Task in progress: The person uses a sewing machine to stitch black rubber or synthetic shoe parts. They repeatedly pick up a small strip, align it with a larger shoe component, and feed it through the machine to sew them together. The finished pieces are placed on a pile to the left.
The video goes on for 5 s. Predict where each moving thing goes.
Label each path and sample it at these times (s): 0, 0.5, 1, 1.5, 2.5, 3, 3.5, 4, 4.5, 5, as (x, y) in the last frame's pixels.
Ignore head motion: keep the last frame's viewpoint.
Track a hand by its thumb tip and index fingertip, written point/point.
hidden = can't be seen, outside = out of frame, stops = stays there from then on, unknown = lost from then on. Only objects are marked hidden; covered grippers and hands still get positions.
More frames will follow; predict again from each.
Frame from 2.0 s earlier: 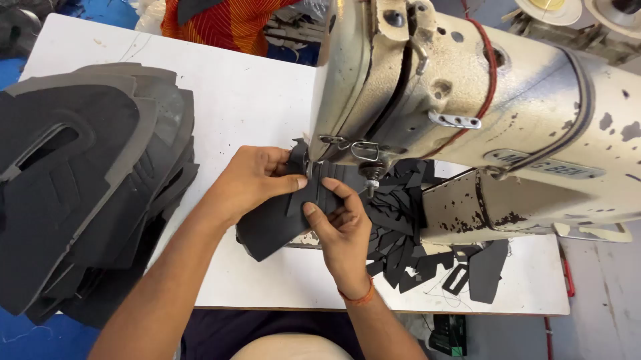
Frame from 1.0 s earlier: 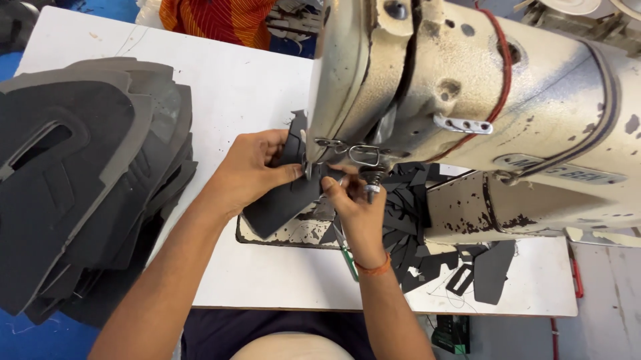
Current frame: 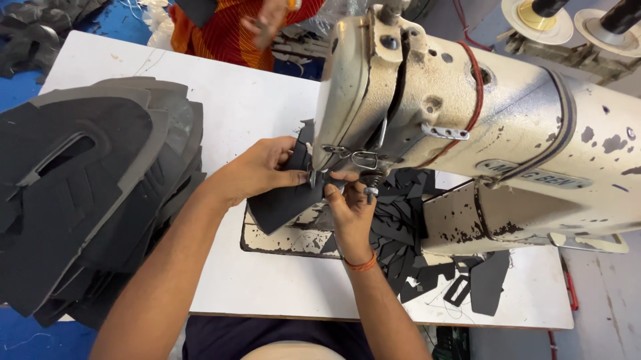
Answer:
black shoe upper with grey edge: (287, 195) (300, 166) (295, 158) (292, 149) (296, 164) (253, 192) (271, 197) (262, 241) (281, 233) (287, 237)
left hand: (306, 179)/(313, 163) (304, 186)/(296, 177) (305, 183)/(294, 177) (299, 163)/(292, 155) (283, 151)/(287, 156) (284, 259)/(294, 257) (277, 147)/(261, 141) (189, 187)/(176, 167) (300, 198)/(291, 188) (300, 199)/(296, 203)
right hand: (328, 188)/(334, 178) (329, 211)/(337, 192) (322, 219)/(333, 190) (317, 200)/(328, 172) (323, 210)/(334, 184) (315, 226)/(324, 200) (316, 227)/(325, 201) (339, 224)/(336, 200) (324, 217)/(323, 201) (323, 218)/(318, 199)

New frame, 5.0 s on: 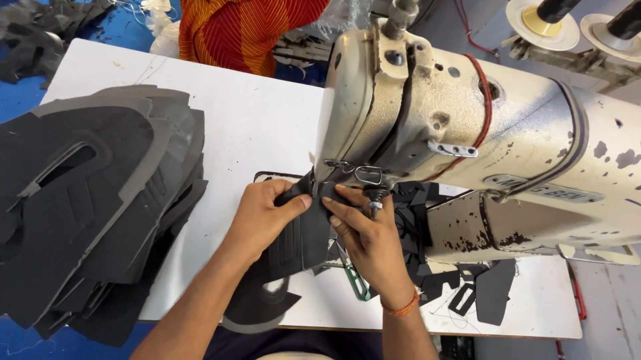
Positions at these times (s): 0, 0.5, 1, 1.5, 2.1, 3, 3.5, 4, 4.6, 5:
black shoe upper with grey edge: (296, 240) (291, 236) (296, 238) (300, 232) (300, 229) (275, 211) (283, 186) (309, 147) (297, 145) (291, 149)
left hand: (308, 201)/(304, 206) (308, 196)/(291, 176) (309, 205)/(293, 183) (309, 206)/(301, 188) (306, 196)/(303, 185) (338, 268)/(330, 249) (316, 200)/(318, 214) (316, 181)/(313, 195) (314, 176)/(306, 191) (311, 177)/(303, 195)
right hand: (333, 220)/(327, 201) (341, 223)/(343, 216) (327, 233)/(324, 222) (326, 233)/(322, 225) (328, 227)/(323, 221) (327, 217)/(327, 206) (330, 215)/(332, 203) (365, 221)/(370, 203) (384, 237)/(381, 221) (491, 243)/(527, 258)

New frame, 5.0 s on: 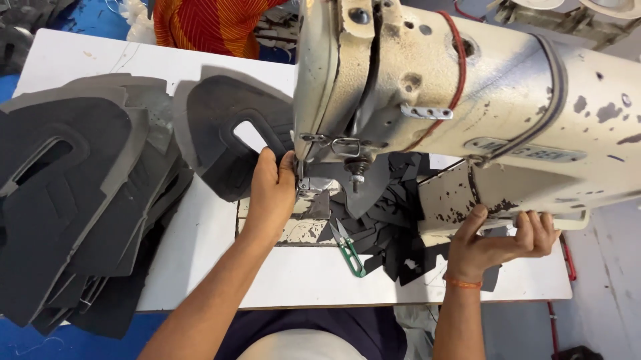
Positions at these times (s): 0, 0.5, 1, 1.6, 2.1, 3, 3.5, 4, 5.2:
black shoe upper with grey edge: (262, 118) (261, 146) (261, 146) (273, 126) (365, 174) (366, 175) (279, 115) (270, 103) (282, 109)
left hand: (294, 152)/(287, 170) (230, 202)/(195, 179) (162, 171)/(154, 163) (301, 220)/(294, 203) (301, 235)/(300, 226) (301, 234)/(300, 229) stops
right hand: (481, 204)/(518, 215) (330, 271)/(334, 262) (303, 289)/(302, 281) (361, 155)/(361, 150) (356, 177)/(358, 168) (356, 174)/(355, 164) (357, 184)/(356, 153) (350, 163)/(356, 162) (353, 164)/(362, 141)

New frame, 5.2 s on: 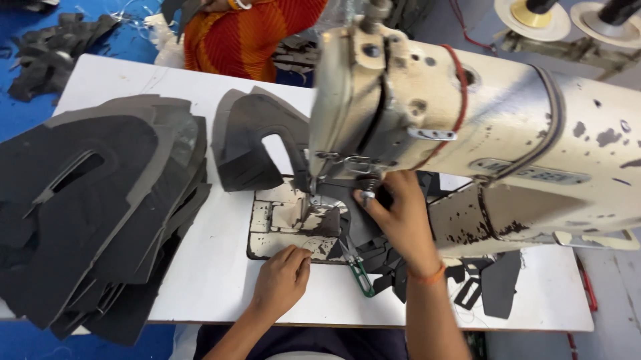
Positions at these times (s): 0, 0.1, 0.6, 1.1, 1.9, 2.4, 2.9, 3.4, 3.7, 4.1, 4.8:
black shoe upper with grey edge: (290, 140) (293, 173) stops
black shoe upper with grey edge: (85, 195) (85, 195) (81, 215) (97, 174) (284, 240) (316, 268) (293, 281) (256, 279) (275, 293) (324, 297) (322, 307)
left hand: (308, 261)/(307, 258) (309, 262)/(309, 259) (173, 206)/(135, 175) (174, 186)/(120, 149) (306, 336)/(290, 281) (262, 328)/(251, 331) (247, 340)/(246, 318) (216, 321)/(217, 319) (232, 340)/(234, 326) (285, 324)/(290, 309) (306, 351)/(304, 327)
right hand: (360, 195)/(370, 173) (374, 209)/(390, 189) (337, 282)/(341, 278) (347, 280)/(351, 276) (321, 297)/(321, 267) (311, 315)/(310, 286) (289, 324)/(284, 299) (393, 259)/(399, 243) (424, 255)/(418, 242) outside/(292, 359) (328, 350)/(320, 324)

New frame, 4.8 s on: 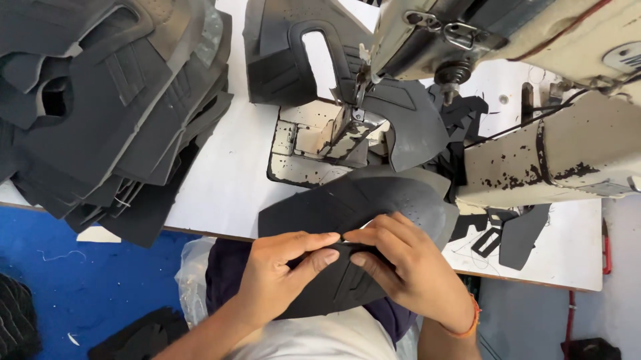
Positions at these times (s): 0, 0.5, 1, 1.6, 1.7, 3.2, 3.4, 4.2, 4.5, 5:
black shoe upper with grey edge: (356, 220) (356, 224) (357, 224) (355, 226) (352, 227) (360, 234) (360, 233) (362, 161) (367, 153) (366, 154)
small black strip: (343, 243) (344, 249) (340, 249) (341, 249) (339, 248) (353, 247) (353, 246) (370, 114) stops
left hand: (335, 258)/(335, 235) (335, 260)/(331, 244) (323, 269)/(330, 247) (327, 262)/(331, 251) (336, 263)/(334, 252) (346, 259)/(350, 242) (347, 258)/(349, 245) (365, 124)/(364, 126) (364, 121)/(365, 123) (362, 123)/(361, 121)
right hand: (355, 262)/(351, 237) (356, 265)/(361, 251) (352, 264)/(357, 249) (351, 264)/(356, 250) (350, 263)/(354, 247) (365, 265)/(367, 250) (366, 264)/(368, 250) (380, 144)/(381, 121) stops

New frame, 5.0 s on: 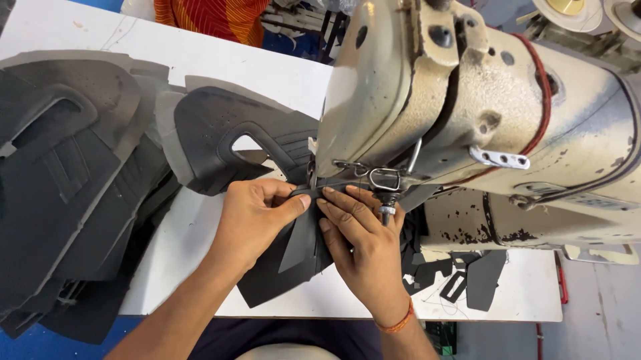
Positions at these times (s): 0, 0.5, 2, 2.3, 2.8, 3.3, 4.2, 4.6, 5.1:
black shoe upper with grey edge: (311, 235) (311, 232) (307, 229) (325, 219) (325, 215) (310, 216) (315, 218) (314, 221) (308, 207)
small black strip: (309, 192) (306, 188) (303, 185) (302, 185) (300, 177) hidden hidden hidden hidden
left hand: (305, 200)/(305, 196) (305, 195)/(305, 189) (303, 195)/(303, 190) (304, 201)/(300, 197) (303, 192)/(301, 189) (301, 206)/(302, 196) (306, 195)/(302, 190) (306, 207)/(308, 192) (301, 197)/(302, 179)
right hand: (323, 223)/(321, 202) (323, 221)/(320, 200) (322, 221)/(318, 199) (407, 244)/(406, 229) (519, 254)/(535, 256) (308, 232)/(323, 216) (310, 235)/(322, 220) (315, 230)/(323, 213) (316, 222)/(322, 190)

